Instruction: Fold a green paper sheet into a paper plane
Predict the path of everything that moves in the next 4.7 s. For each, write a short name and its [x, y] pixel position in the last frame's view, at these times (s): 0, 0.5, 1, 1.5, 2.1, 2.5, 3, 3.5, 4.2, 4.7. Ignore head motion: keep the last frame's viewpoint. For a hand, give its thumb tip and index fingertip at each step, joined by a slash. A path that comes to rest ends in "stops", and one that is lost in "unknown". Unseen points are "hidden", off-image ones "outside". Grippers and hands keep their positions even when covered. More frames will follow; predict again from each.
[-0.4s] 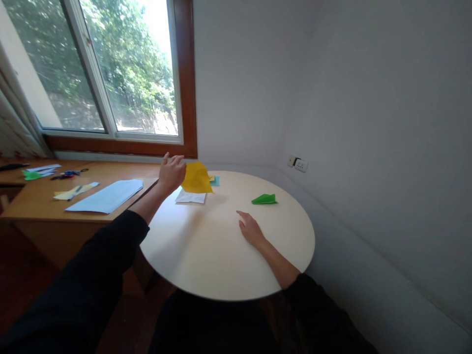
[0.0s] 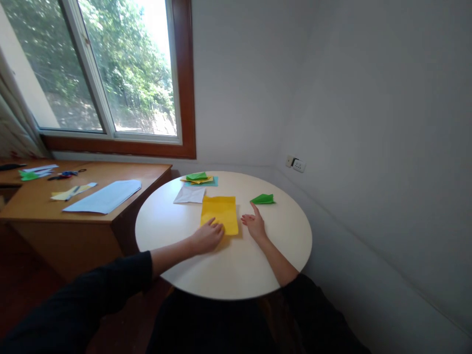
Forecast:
yellow paper sheet: [220, 214] [229, 239] [228, 236] [225, 234] [224, 229] [224, 230] [222, 222] [225, 219] stops
left hand: [221, 233]/[223, 235] [233, 236]/[229, 245] [233, 239]/[228, 225] [229, 233]/[217, 220] [208, 222]/[208, 216] [209, 221]/[210, 216] [206, 214]/[202, 212] [212, 215]/[207, 205] [213, 217]/[211, 215] [211, 216]/[212, 216]
right hand: [246, 214]/[251, 203] [243, 219]/[237, 218] [228, 228]/[228, 219] [227, 226]/[228, 216] [244, 216]/[241, 215] [242, 217]/[240, 220] [238, 216]/[242, 203] [238, 218]/[238, 211] [234, 224]/[234, 216] [240, 216]/[241, 216]

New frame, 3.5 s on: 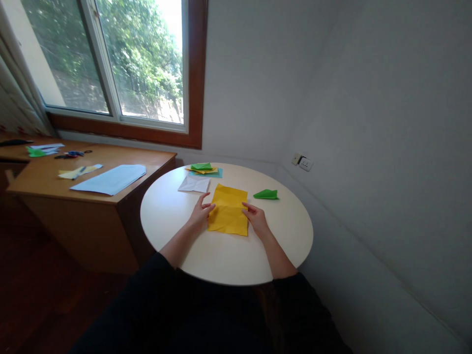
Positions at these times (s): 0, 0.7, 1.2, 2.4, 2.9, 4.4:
left hand: [216, 205]/[211, 195] [217, 206]/[215, 205] [215, 206]/[216, 206] [222, 208]/[219, 210] [216, 207]/[215, 206] [216, 205]/[220, 199]

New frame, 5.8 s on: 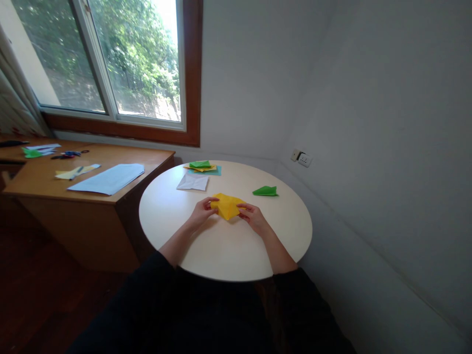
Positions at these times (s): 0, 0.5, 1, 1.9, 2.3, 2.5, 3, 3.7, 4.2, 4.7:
left hand: [221, 211]/[219, 201] [215, 205]/[215, 202] [214, 204]/[214, 202] [218, 203]/[214, 204] [220, 206]/[216, 203] [219, 206]/[215, 200] [218, 209]/[219, 208] [218, 202]/[219, 204] [217, 202]/[220, 203] [223, 207]/[225, 209]
right hand: [238, 210]/[237, 206] [236, 218]/[233, 206] [238, 211]/[235, 206] [236, 210]/[234, 207] [234, 213]/[232, 212] [235, 212]/[233, 212] [237, 210]/[237, 208] [235, 214]/[233, 203] [234, 219]/[232, 205] [237, 209]/[236, 209]

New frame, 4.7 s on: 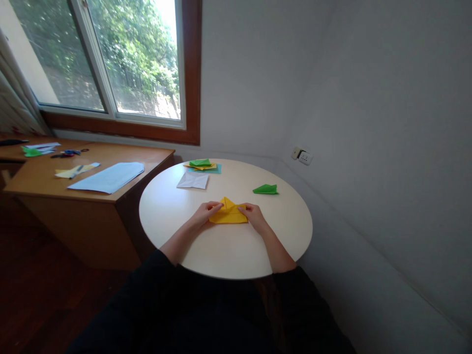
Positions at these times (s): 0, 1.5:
left hand: [223, 205]/[225, 207] [218, 202]/[212, 209]

